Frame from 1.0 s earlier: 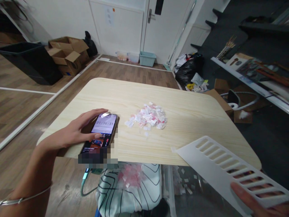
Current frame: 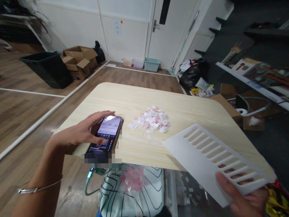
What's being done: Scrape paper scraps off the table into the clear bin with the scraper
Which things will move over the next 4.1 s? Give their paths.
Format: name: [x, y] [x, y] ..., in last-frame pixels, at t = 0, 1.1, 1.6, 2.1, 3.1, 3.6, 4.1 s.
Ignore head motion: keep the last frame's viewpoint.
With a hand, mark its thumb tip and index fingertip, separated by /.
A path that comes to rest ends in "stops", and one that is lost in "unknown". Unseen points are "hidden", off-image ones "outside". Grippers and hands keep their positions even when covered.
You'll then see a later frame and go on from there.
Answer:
white slotted plastic scraper: [214, 162] [187, 167] [195, 159] [203, 151] [186, 145] [220, 165] [238, 172]
white paper scrap: [149, 137] [149, 137] [149, 137] [149, 137] [149, 141] [169, 153] [184, 158]
left hand: [106, 140]/[113, 114] [102, 145]/[112, 112] [105, 140]/[114, 112] [105, 118]/[108, 105] [108, 122]/[110, 112] [109, 127]/[112, 114] [109, 129]/[111, 114]
right hand: [206, 166]/[214, 166] [192, 166]/[197, 163] unknown

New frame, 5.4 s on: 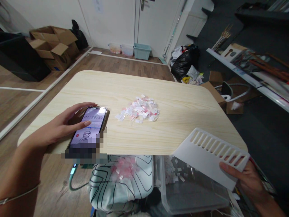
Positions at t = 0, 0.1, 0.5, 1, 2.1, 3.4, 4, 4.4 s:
white slotted plastic scraper: [211, 156] [210, 164] [205, 143] [163, 124] [154, 125] [152, 114] [154, 122] [155, 124]
right hand: [209, 160]/[219, 159] [209, 160]/[219, 162] [202, 145]/[208, 142] [163, 129]/[165, 132] [154, 131]/[158, 134] [151, 122]/[155, 124] [158, 127]/[162, 130] [158, 129]/[160, 129]

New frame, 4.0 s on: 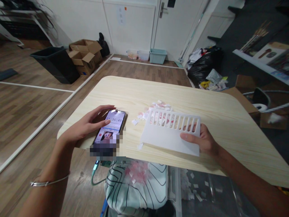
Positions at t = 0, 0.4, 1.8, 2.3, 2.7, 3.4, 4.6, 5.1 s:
white slotted plastic scraper: [172, 131] [173, 133] hidden [233, 180] [245, 163] [183, 151] hidden [183, 140]
white paper scrap: [140, 146] [142, 145] [197, 157] hidden hidden hidden hidden hidden
white paper scrap: hidden hidden [150, 138] [150, 138] [150, 138] [150, 138] hidden [165, 143]

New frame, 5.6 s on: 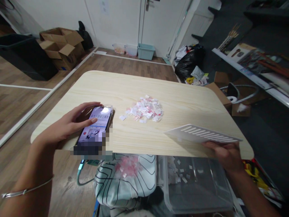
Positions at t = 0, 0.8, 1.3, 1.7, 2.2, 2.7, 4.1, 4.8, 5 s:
white slotted plastic scraper: [202, 134] hidden hidden [203, 155] [197, 135] [186, 125] [160, 96] [172, 108] [169, 111]
left hand: [99, 118]/[100, 105] [98, 119]/[100, 106] [98, 119]/[99, 106] [99, 119]/[100, 106] [99, 118]/[102, 105] [100, 117]/[101, 105] [95, 118]/[99, 106] [108, 79]/[109, 80] [108, 83]/[110, 83]

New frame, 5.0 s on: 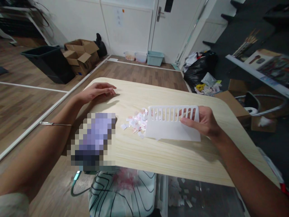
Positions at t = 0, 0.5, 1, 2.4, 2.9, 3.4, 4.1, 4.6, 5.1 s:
white slotted plastic scraper: [173, 123] [175, 123] [163, 134] [162, 134] hidden hidden hidden [183, 121] [184, 121]
left hand: [114, 90]/[116, 90] [115, 94]/[116, 92] stops
right hand: [174, 121]/[181, 121] [176, 121]/[181, 119] [165, 131]/[170, 130] [165, 131]/[169, 132] unknown

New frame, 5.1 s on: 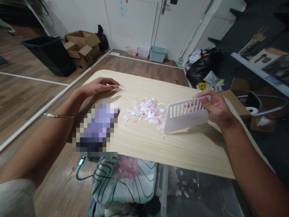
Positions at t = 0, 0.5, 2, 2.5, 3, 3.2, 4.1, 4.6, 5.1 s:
white slotted plastic scraper: [187, 115] [191, 122] [201, 135] [199, 139] [209, 167] [195, 183] [185, 173] [180, 171] [195, 169]
right hand: [198, 97]/[196, 99] [199, 102]/[198, 105] [224, 124]/[217, 122] [221, 130]/[213, 127] [231, 170]/[232, 173] [223, 180]/[218, 183] [210, 175]/[209, 177] [206, 170]/[204, 170] [223, 173]/[223, 175]

